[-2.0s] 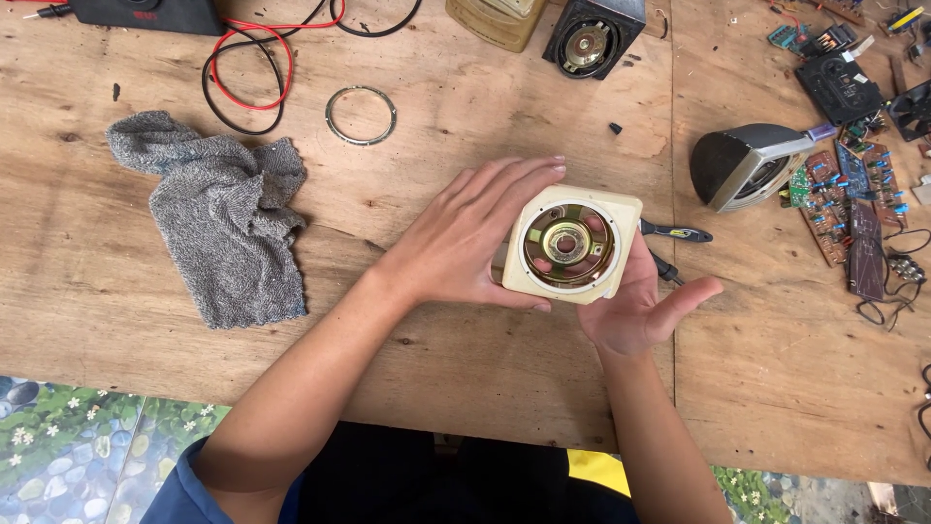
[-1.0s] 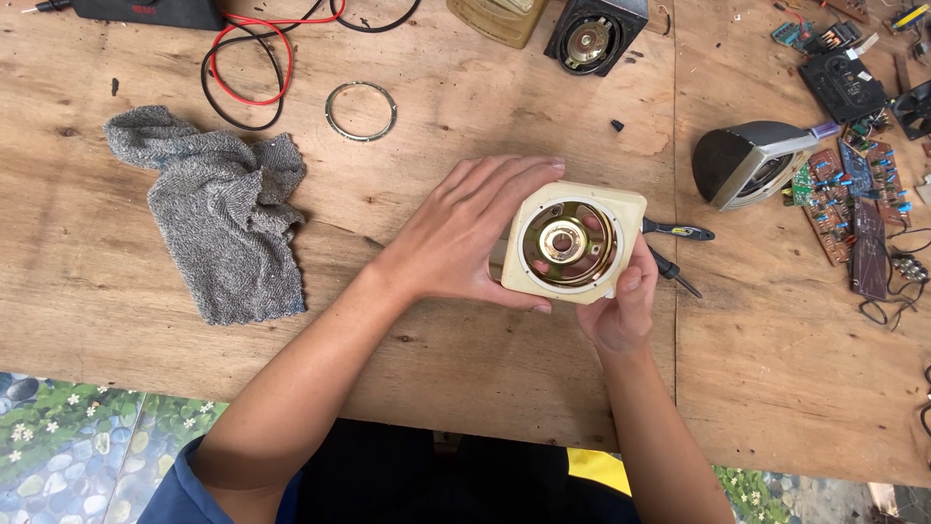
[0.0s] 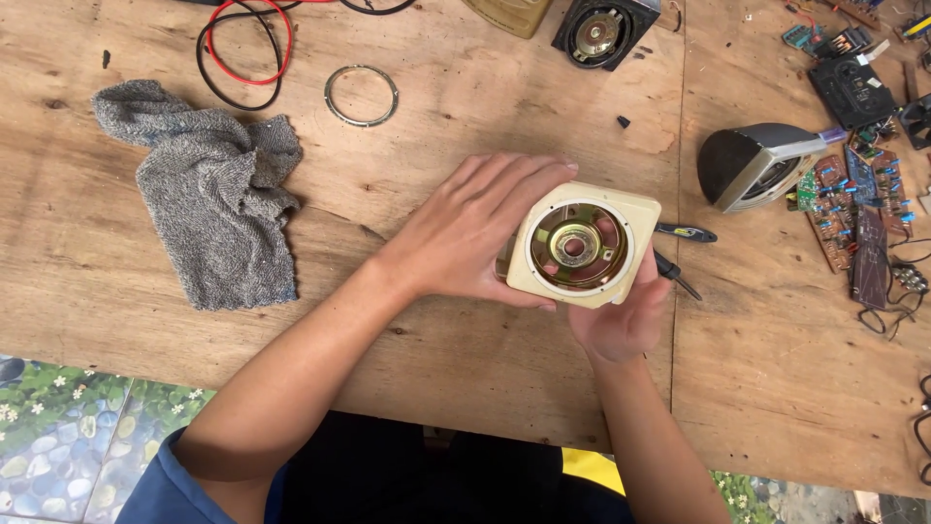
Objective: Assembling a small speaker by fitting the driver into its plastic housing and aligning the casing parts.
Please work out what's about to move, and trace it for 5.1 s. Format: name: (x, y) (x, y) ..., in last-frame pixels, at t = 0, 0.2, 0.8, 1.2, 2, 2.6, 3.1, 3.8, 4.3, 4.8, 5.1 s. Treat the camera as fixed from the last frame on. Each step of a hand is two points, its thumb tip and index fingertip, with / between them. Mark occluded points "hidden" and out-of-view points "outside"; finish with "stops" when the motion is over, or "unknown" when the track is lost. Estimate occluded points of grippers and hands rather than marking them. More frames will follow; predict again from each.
cream square speaker front panel: (583, 245) (583, 241) (584, 224) (589, 219) (563, 241) (569, 246) (567, 258) (604, 267) (598, 282) (581, 266) (571, 252)
round brass-colored speaker driver: (576, 245) (578, 247) (578, 237) (585, 236) (563, 238) (569, 245) (564, 259) (593, 259) (587, 273) (572, 253) (563, 238)
left hand: (555, 313)/(568, 171) (556, 306)/(566, 167) (554, 298)/(551, 133) (555, 247)/(534, 224) (530, 213)/(539, 220) (537, 225)/(537, 223) (525, 250)/(545, 228) (556, 222)/(554, 173) (556, 252)/(577, 218) (551, 221)/(565, 205) (542, 208)/(545, 195)
right hand: (663, 279)/(617, 202) (626, 264)/(616, 206) (610, 251)/(614, 208) (607, 245)/(626, 199) (576, 246)/(590, 253) (599, 249)/(611, 250) (601, 261)/(603, 261) (607, 246)/(627, 257) (616, 253)/(625, 265) (605, 249)/(647, 206) (639, 239)/(621, 205)

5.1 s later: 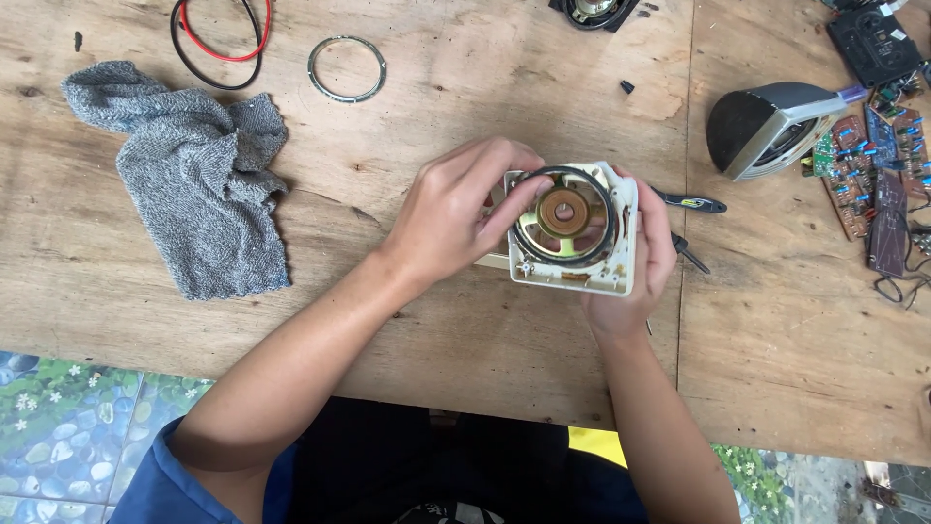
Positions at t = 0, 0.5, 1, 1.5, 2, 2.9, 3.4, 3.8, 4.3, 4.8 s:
round brass-colored speaker driver: (563, 214) (562, 212) (564, 212) (568, 232) (565, 234) (561, 225) stops
left hand: (540, 183)/(543, 169) (546, 178)/(544, 165) (541, 177)/(548, 165) (551, 191)/(558, 181) (551, 188)/(554, 183) (559, 178)/(547, 180) (556, 180)/(539, 179) (558, 180)/(566, 150) stops
right hand: (644, 212)/(625, 177) (669, 236)/(590, 191) (663, 251)/(612, 176) (665, 254)/(601, 177) (654, 248)/(595, 184) (632, 245)/(593, 195) (590, 230)/(585, 182) (592, 236)/(575, 186) stops

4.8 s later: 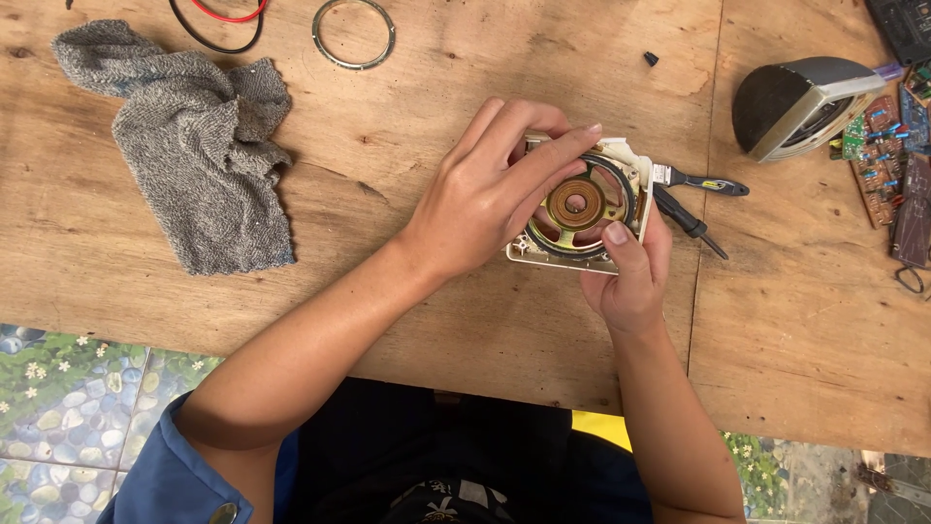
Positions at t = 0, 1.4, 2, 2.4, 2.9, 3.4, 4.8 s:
cream square speaker front panel: (580, 204) (578, 203) (614, 193) (619, 192) (610, 196) stops
round brass-colored speaker driver: (576, 204) (577, 203) (613, 194) (615, 195) (607, 199) (611, 198) (592, 243)
left hand: (577, 157)/(597, 127) (578, 157)/(593, 128) (600, 218)/(576, 94) (608, 210)/(603, 127) (606, 210)/(602, 149) (596, 271)/(608, 135) (603, 236)/(579, 214)
right hand: (611, 223)/(597, 171) (613, 219)/(597, 163) (651, 221)/(633, 162) (644, 222)/(643, 169) (643, 218)/(631, 176) (651, 215)/(641, 166) (674, 208)/(650, 155)

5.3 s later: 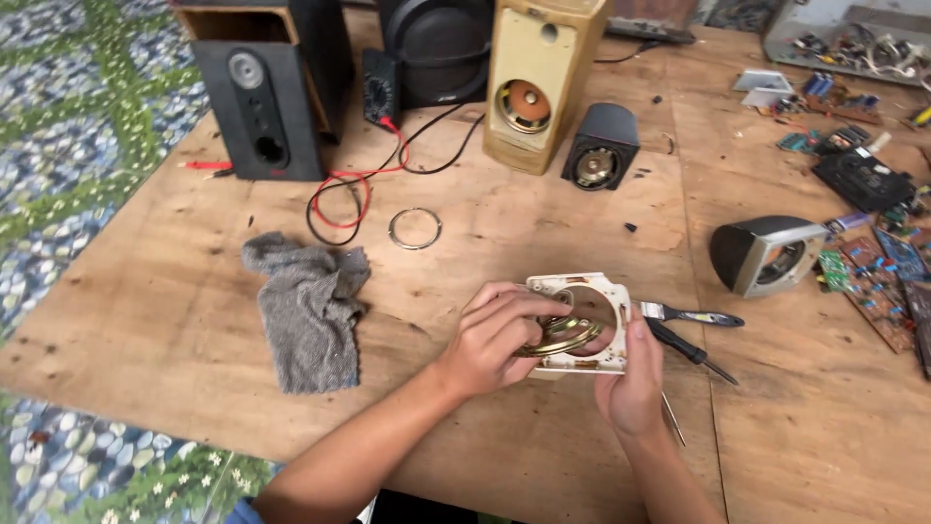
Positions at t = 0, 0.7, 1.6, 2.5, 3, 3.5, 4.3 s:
cream square speaker front panel: (577, 322) (597, 311) (588, 320) (591, 321) (661, 290) (617, 301) (592, 303)
round brass-colored speaker driver: (557, 335) (594, 358) (585, 326) (589, 326) (663, 291) (615, 299) (590, 300)
left hand: (556, 341)/(532, 349) (598, 408)/(564, 362) (595, 376)/(587, 299) (592, 364)/(582, 300) (519, 301)/(509, 239) (526, 298)/(521, 256) (462, 293)/(482, 222)
right hand: (635, 319)/(613, 288) (653, 313)/(624, 283) (646, 324)/(624, 284) (620, 329)/(626, 290) (691, 292)/(701, 273) (628, 290)/(655, 277) (693, 299)/(688, 265)

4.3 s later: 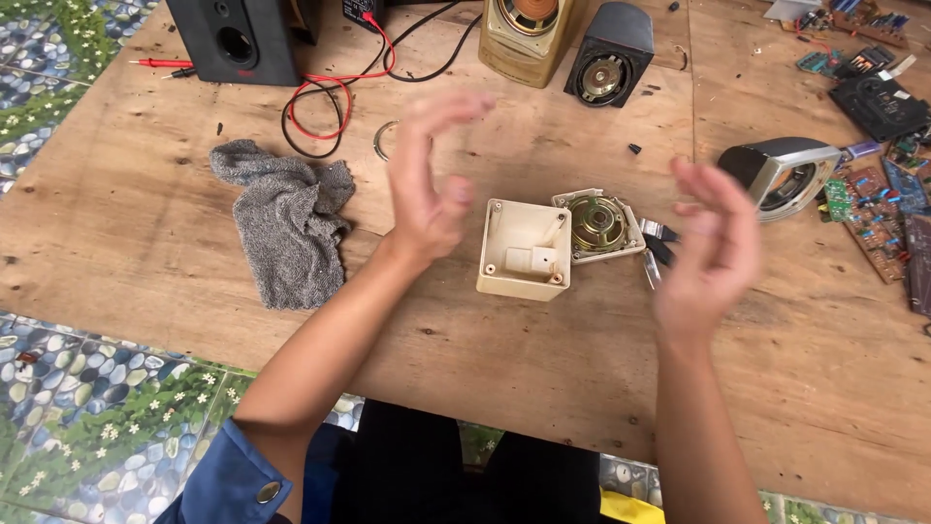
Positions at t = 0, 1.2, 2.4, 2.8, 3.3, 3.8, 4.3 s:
left hand: (457, 188)/(481, 113) (378, 89)/outside unknown

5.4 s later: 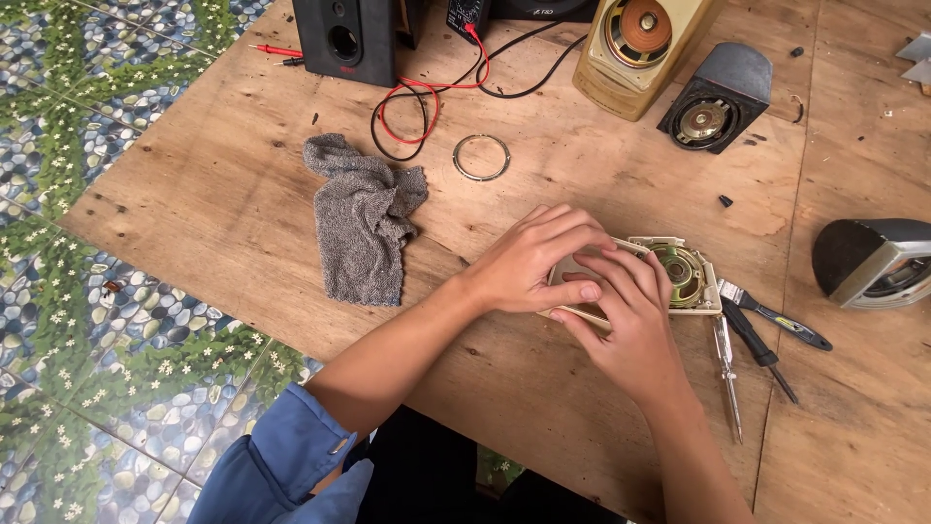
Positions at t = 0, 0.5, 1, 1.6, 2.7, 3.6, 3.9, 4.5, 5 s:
cream plastic speaker housing box: (594, 284) (591, 281) (609, 278) (599, 279) (593, 287) (608, 287) (606, 288) (603, 285) (628, 276)
left hand: (604, 294)/(614, 248) (605, 288)/(602, 262) (582, 239)/(598, 213) (580, 230)/(581, 228) (584, 233)/(582, 237) (591, 240)/(591, 237) (585, 236)/(595, 213) (592, 238)/(581, 239) (593, 231)/(587, 226)
right hand: (552, 312)/(566, 282) (554, 313)/(569, 290) (589, 313)/(636, 240) (636, 273)/(638, 251) (650, 269)/(649, 263) (577, 345)/(639, 240) (576, 346)/(639, 241) (575, 352)/(641, 238) (586, 337)/(728, 241)

